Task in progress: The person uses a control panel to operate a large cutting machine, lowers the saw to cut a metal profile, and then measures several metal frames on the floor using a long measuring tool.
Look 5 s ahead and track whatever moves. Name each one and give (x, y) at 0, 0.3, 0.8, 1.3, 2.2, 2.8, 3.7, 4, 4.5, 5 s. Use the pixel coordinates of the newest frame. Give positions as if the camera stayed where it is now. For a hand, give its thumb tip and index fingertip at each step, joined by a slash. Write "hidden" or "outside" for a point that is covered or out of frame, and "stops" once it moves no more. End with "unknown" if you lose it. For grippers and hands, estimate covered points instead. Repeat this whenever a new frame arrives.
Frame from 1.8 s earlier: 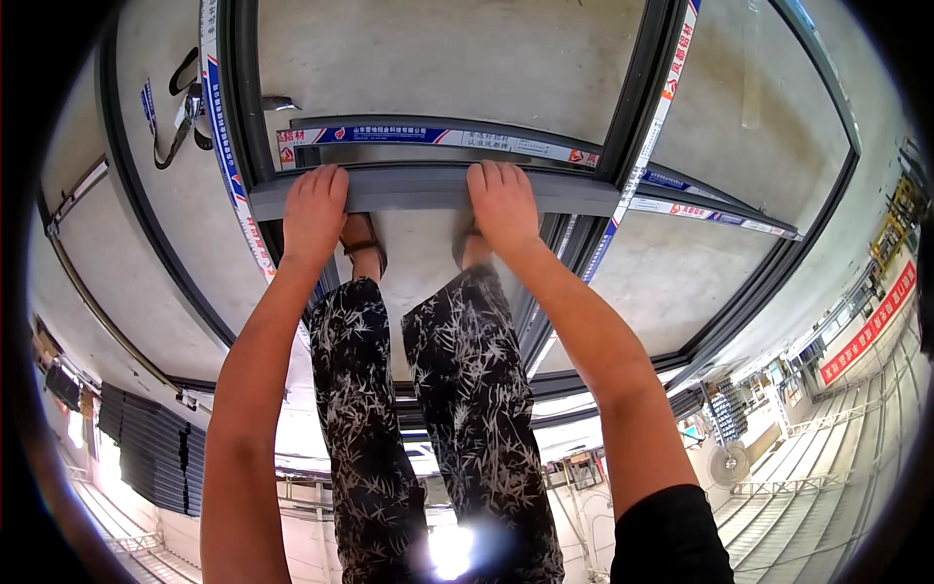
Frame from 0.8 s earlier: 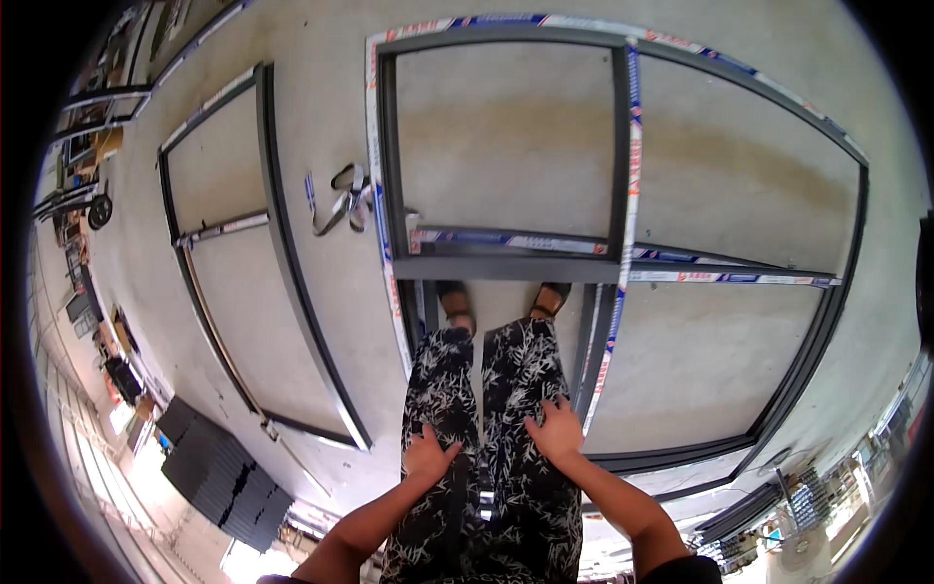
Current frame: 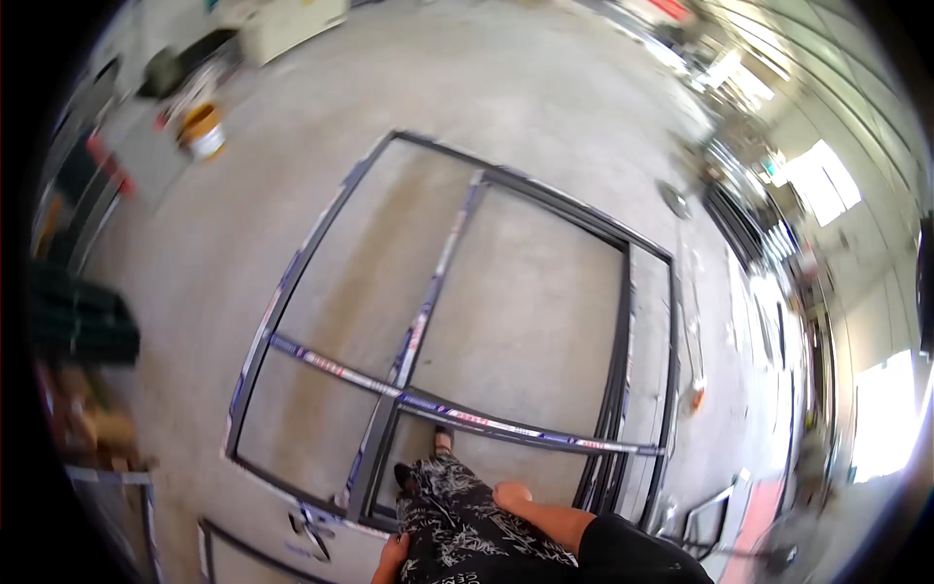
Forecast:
left hand: (407, 534)/(400, 536) (387, 504)/(380, 508) (512, 455)/(500, 450) (548, 442)/(543, 440) (584, 544)/(578, 539) outside outside outside outside outside
right hand: (495, 492)/(499, 493) (527, 511)/(526, 513) (561, 534)/(555, 535) (501, 549)/(492, 548) (424, 545)/(425, 539) outside outside outside outside outside

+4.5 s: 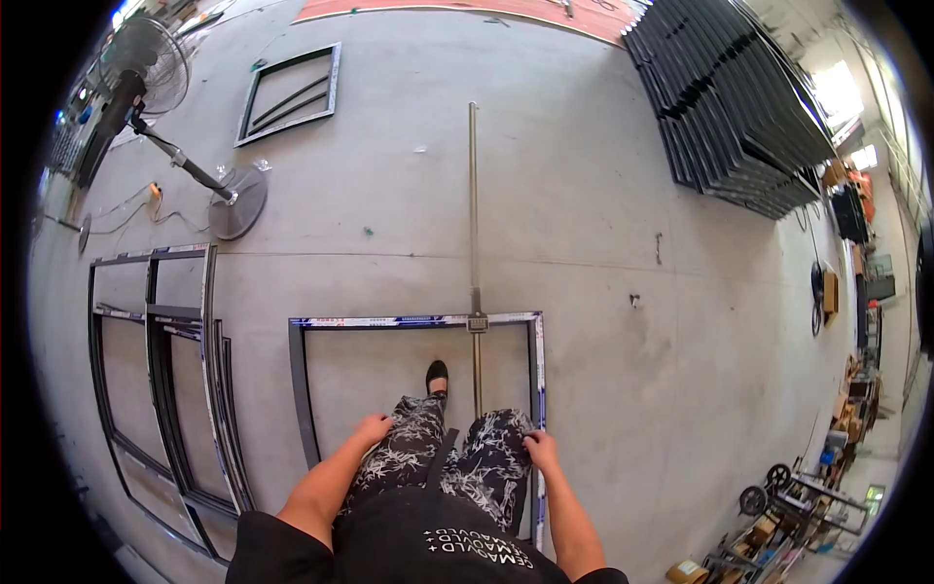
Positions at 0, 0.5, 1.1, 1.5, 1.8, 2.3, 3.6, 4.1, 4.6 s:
long digital caliper: (477, 328) (477, 328) (477, 328) (481, 357) (498, 371) (515, 405) (493, 363) (480, 357) (484, 356)
left hand: (391, 422)/(387, 422) (447, 440)/(437, 442) (531, 455)/(513, 462) (518, 470)/(523, 470) (492, 466)/(515, 463) (491, 479)/(498, 477) (388, 341)/(395, 353) (372, 342)/(383, 349) (373, 342)/(384, 349)
right hand: (526, 437)/(525, 434) (535, 364)/(535, 362) (502, 327)/(502, 325) (487, 300)/(489, 298) (513, 308)/(506, 304) (532, 363)/(531, 360) (575, 374)/(572, 363) (552, 366)/(549, 355) (534, 360)/(532, 351)

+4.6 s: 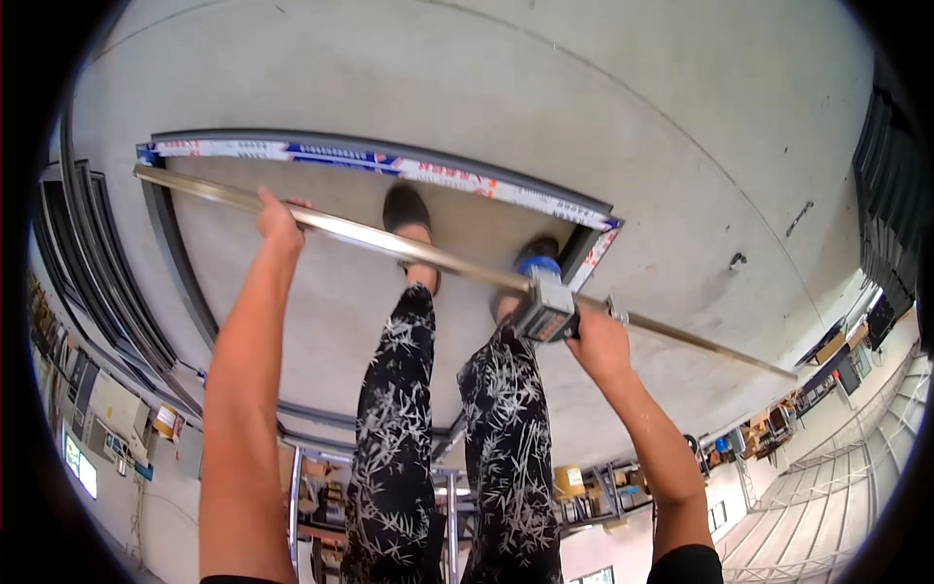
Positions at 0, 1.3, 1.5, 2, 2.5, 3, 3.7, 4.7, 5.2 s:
long digital caliper: (482, 274) (520, 228) (507, 221) (495, 221) (515, 223) (508, 226) (516, 224) (508, 248) (460, 368)
left hand: (263, 188)/(287, 196) (269, 167)/(290, 172) (265, 165)/(294, 164) (266, 165)/(293, 165) (261, 162)/(276, 167) (259, 163)/(277, 168) (258, 163)/(277, 168) (271, 185)/(280, 192) (190, 281)/(203, 292)
right hand: (573, 339)/(579, 317) (625, 280)/(628, 262) (627, 282)/(626, 256) (622, 282)/(624, 259) (620, 281)/(623, 259) (639, 322)/(658, 288) (629, 291)/(643, 263) (617, 306)/(626, 293) (592, 423)/(603, 415)

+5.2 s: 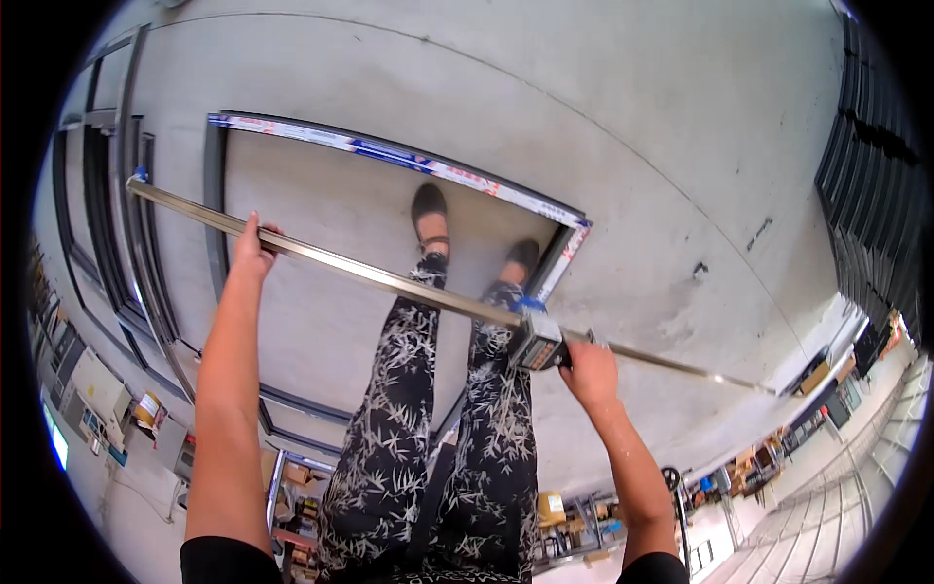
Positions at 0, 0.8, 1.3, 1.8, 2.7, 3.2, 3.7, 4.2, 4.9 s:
long digital caliper: (460, 304) (406, 481) (394, 525) (444, 521) (430, 486) (428, 475) (429, 455) (418, 427) (416, 425)
left hand: (253, 212)/(261, 224) (283, 425)/(296, 428) (289, 479)/(299, 482) (349, 495)/(360, 494) (362, 449)/(375, 451) (360, 442)/(372, 442) (353, 425)/(368, 426) (365, 410)/(377, 409) (369, 410)/(379, 408)
right hand: (564, 366)/(572, 357) (506, 517)/(515, 511) (471, 552)/(477, 550) (508, 535)/(512, 534) (492, 518)/(496, 515) (492, 506)/(495, 499) (475, 480)/(478, 475) (457, 445)/(460, 440) (459, 444)/(462, 440)

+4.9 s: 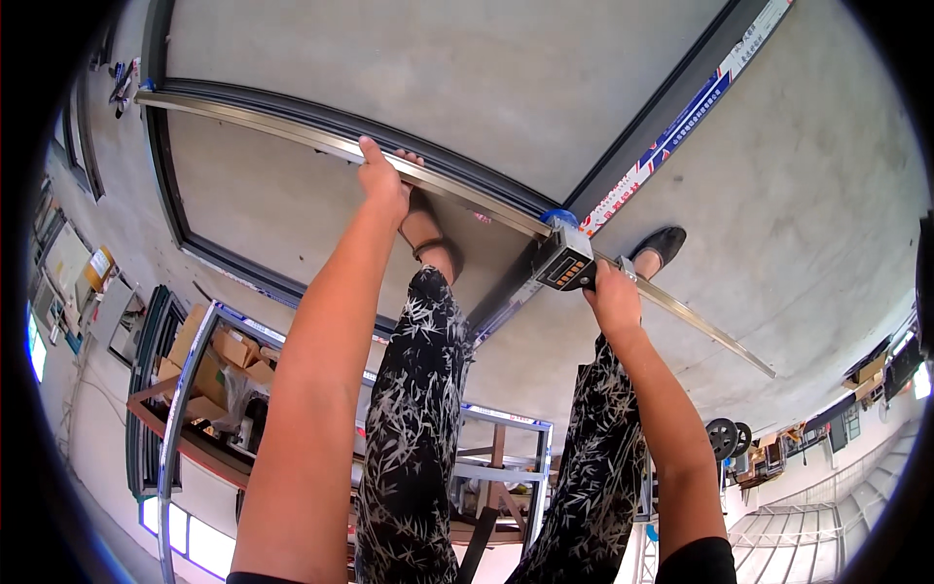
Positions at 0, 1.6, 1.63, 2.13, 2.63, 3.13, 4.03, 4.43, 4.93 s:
long digital caliper: (489, 206) (484, 203) (483, 204) (479, 204) (478, 204) (479, 205) (478, 204) (481, 207) (479, 230)
left hand: (364, 141)/(393, 151) (343, 128)/(324, 151) (343, 127)/(324, 150) (346, 130)/(322, 152) (344, 131)/(321, 152) (342, 131)/(319, 152) (340, 129)/(318, 151) (344, 131)/(321, 153) (322, 141)/(326, 148)
right hand: (590, 293)/(602, 278) (590, 297)/(608, 264) (591, 297)/(609, 263) (597, 294)/(614, 263) (593, 292)/(610, 260) (593, 293)/(611, 260) (599, 305)/(614, 270) (620, 305)/(628, 272) (590, 316)/(606, 302)

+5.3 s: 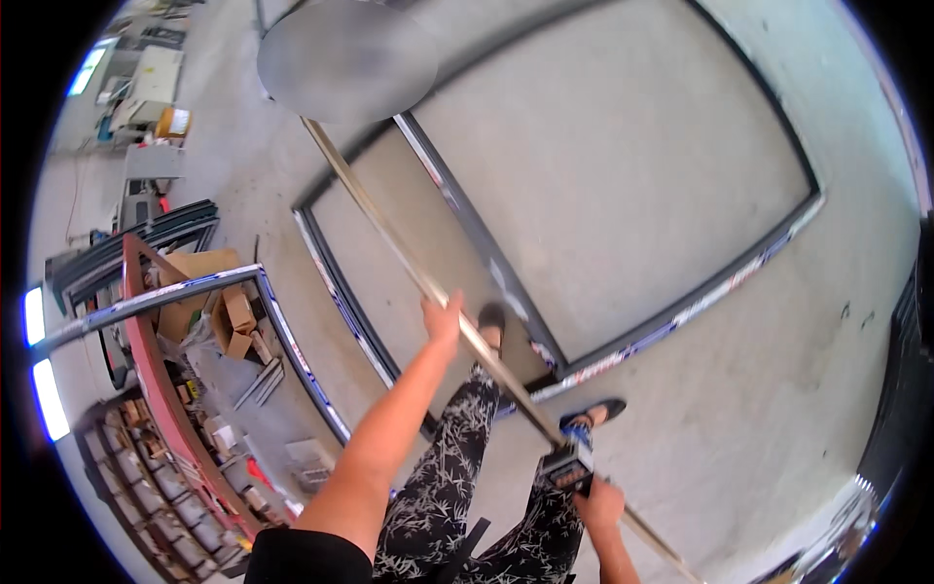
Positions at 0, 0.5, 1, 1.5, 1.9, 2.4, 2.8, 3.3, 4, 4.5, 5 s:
long digital caliper: (504, 377) (438, 402) (360, 287) (437, 105) (468, 43) outside outside outside outside outside outside
left hand: (457, 293)/(440, 297) (400, 334)/(384, 337) (286, 199)/(304, 212) (299, 79)/(315, 100) (340, 45)/(352, 63) outside outside outside outside outside (212, 29)/(215, 38)
right hand: (574, 497)/(589, 488) (540, 529)/(563, 508) (491, 460)/(526, 430) (623, 212)/(638, 189) (650, 72)/(642, 73) outside outside outside outside outside outside

